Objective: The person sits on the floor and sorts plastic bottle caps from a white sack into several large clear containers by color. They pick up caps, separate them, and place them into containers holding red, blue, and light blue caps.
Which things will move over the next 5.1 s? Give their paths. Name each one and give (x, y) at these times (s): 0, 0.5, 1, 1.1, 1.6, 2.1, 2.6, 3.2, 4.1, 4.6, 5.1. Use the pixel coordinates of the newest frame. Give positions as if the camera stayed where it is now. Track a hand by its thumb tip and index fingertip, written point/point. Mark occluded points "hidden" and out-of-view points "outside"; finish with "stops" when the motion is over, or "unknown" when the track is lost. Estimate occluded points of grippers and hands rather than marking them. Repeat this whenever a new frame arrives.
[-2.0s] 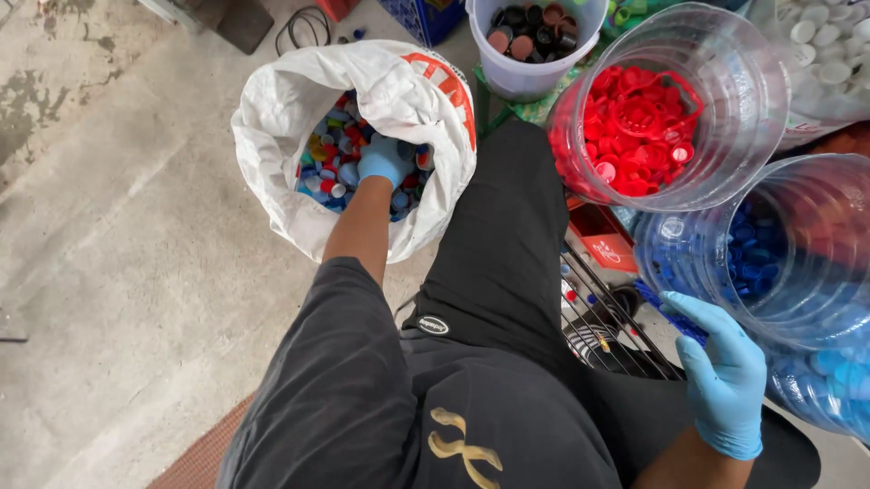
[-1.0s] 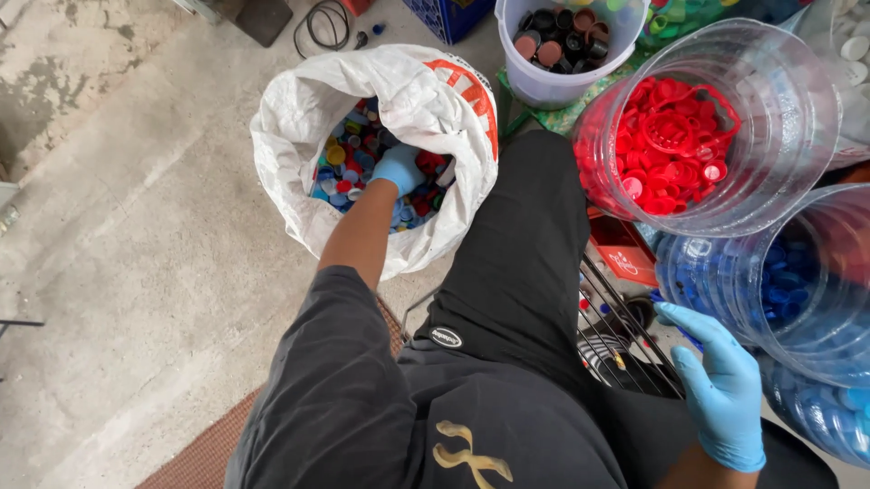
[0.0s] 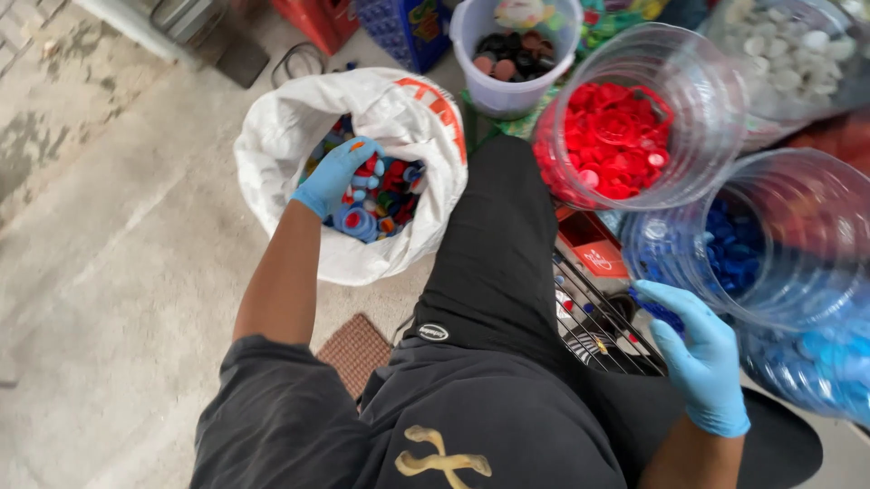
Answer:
orange bottle cap: (357, 147) (636, 76) (683, 73) (685, 72) (864, 84) hidden hidden hidden hidden hidden hidden
dark blue bottle cap: hidden hidden hidden hidden hidden hidden (858, 43) (832, 163) (866, 217) hidden hidden
red bottle cap: hidden hidden hidden hidden hidden hidden (836, 60) (812, 170) (821, 204) (822, 203) (728, 129)
left hand: (378, 144)/(383, 155) (650, 102)/(643, 97) (690, 96)/(691, 97) (692, 93)/(694, 95) (844, 86)/(839, 78) outside outside (866, 146)/(852, 183) outside/(853, 229) (841, 207)/(864, 216) (754, 123)/(756, 140)
right hand: (654, 316)/(644, 287) (614, 292)/(600, 273) (597, 290)/(582, 271) (599, 291)/(583, 271) (577, 293)/(571, 277) (578, 291)/(573, 274) (575, 295)/(566, 277) (576, 291)/(568, 274) (584, 292)/(580, 278) (584, 293)/(581, 278) (576, 293)/(574, 280)

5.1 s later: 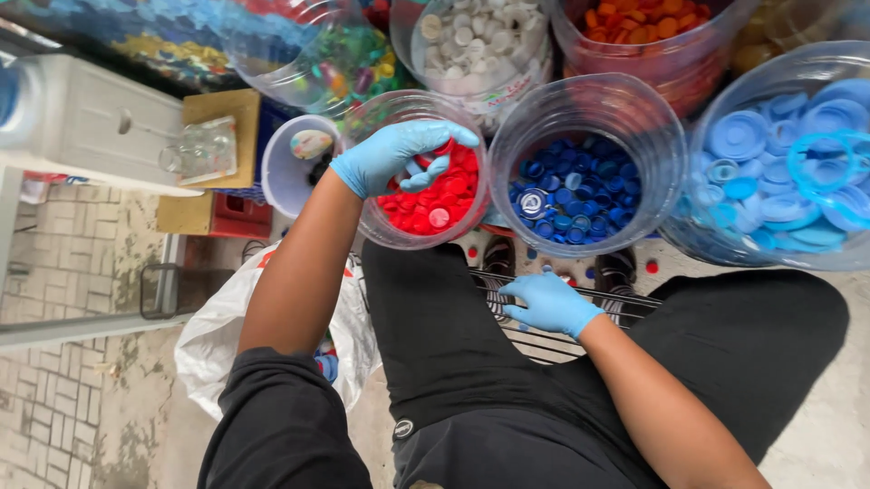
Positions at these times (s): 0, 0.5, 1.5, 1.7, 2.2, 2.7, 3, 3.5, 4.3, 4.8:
red bottle cap with white liner: hidden hidden (395, 157) (396, 157) (395, 144) (415, 157) (433, 186) (429, 200) hidden hidden
left hand: (451, 132)/(474, 133) (407, 142)/(426, 146) (398, 147)/(417, 145) (398, 163)/(414, 150) (395, 134)/(414, 164) (411, 142)/(436, 185) (435, 172)/(443, 207) (438, 189)/(431, 217) (449, 176)/(439, 212) (410, 156)/(417, 194)
right hand: (504, 309)/(503, 294) (504, 310)/(503, 299) (504, 309)/(505, 297) (505, 309)/(504, 297) (504, 308)/(503, 296) (457, 281)/(442, 262) (420, 206)/(429, 169) (425, 209)/(424, 178) (433, 201)/(443, 194) (443, 178)/(456, 179)

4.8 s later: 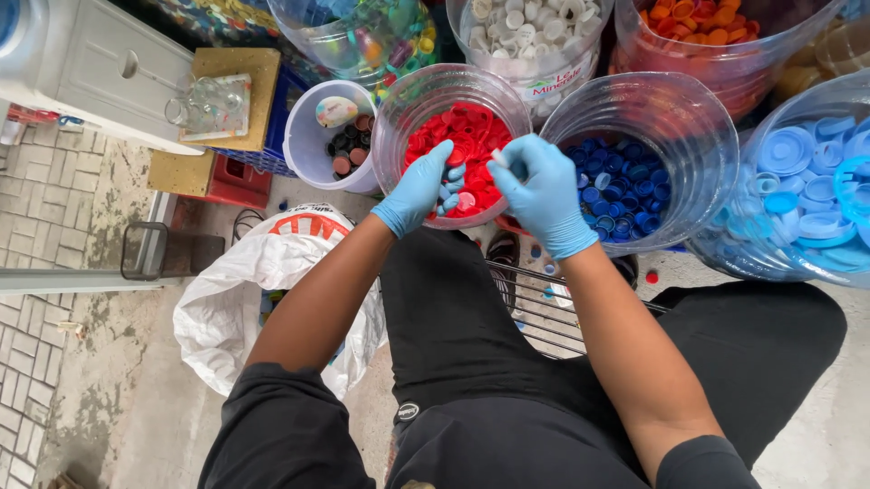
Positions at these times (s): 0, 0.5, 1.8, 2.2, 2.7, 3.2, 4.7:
left hand: (452, 138)/(454, 177) (400, 111)/(452, 165) (466, 146)/(486, 146) (472, 151)/(486, 156) (477, 164)/(489, 170) (469, 152)/(476, 176) (550, 33)/(546, 14)
right hand: (487, 163)/(502, 165) (533, 41)/(539, 1) (468, 163)/(470, 129) (468, 167)/(472, 140) (475, 184)/(476, 173) (462, 187)/(467, 152) (588, 32)/(595, 46)

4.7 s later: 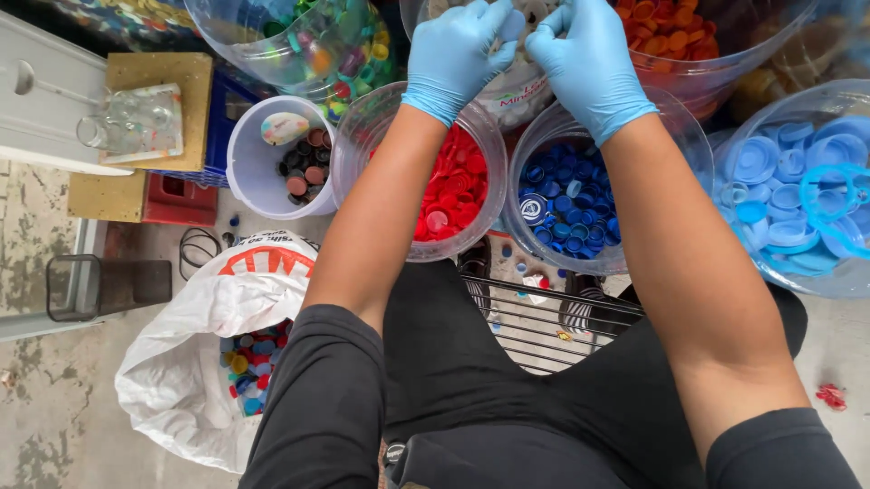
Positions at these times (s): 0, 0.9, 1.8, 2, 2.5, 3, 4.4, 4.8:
light blue bottle cap: (511, 24) (501, 30) (531, 55) (547, 71) hidden hidden hidden hidden
red bottle cap: hidden hidden hidden hidden (447, 195) (487, 181) (482, 207) (445, 191)
small orange bottle cap: hidden hidden hidden hidden (465, 202) (504, 210) hidden hidden
white bottle cap: hidden hidden hidden hidden hidden hidden (490, 231) (455, 226)
left hand: (507, 34)/(503, 14) (499, 36)/(496, 17) (521, 73)/(510, 31) (476, 85)/(480, 72) (435, 150)/(452, 147) (490, 202)/(493, 149) (476, 199)/(498, 178) (434, 187)/(456, 184)

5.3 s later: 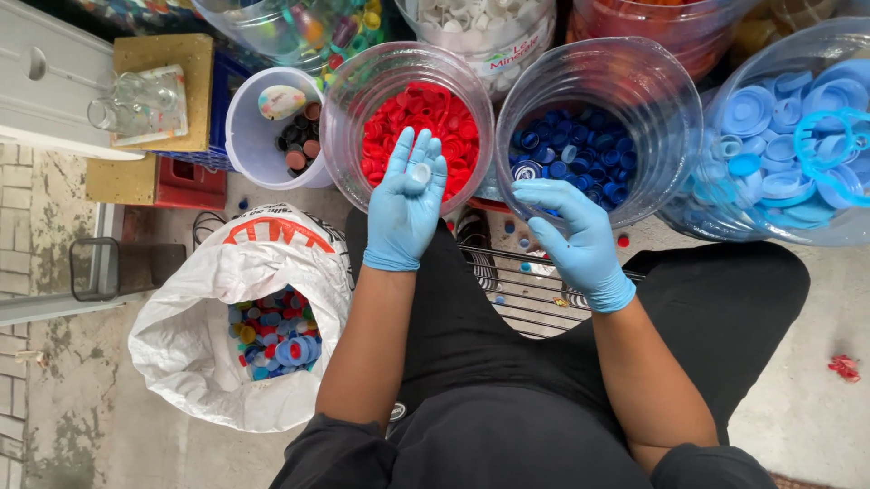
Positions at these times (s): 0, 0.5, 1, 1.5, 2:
left hand: (425, 184)/(412, 134) outside (219, 290)/(211, 284) (335, 307)/(305, 293) (315, 300)/(315, 298)
right hand: (531, 218)/(521, 191) (529, 223)/(515, 199) (527, 241)/(512, 215) (481, 300)/(467, 285) (506, 267)/(494, 256)

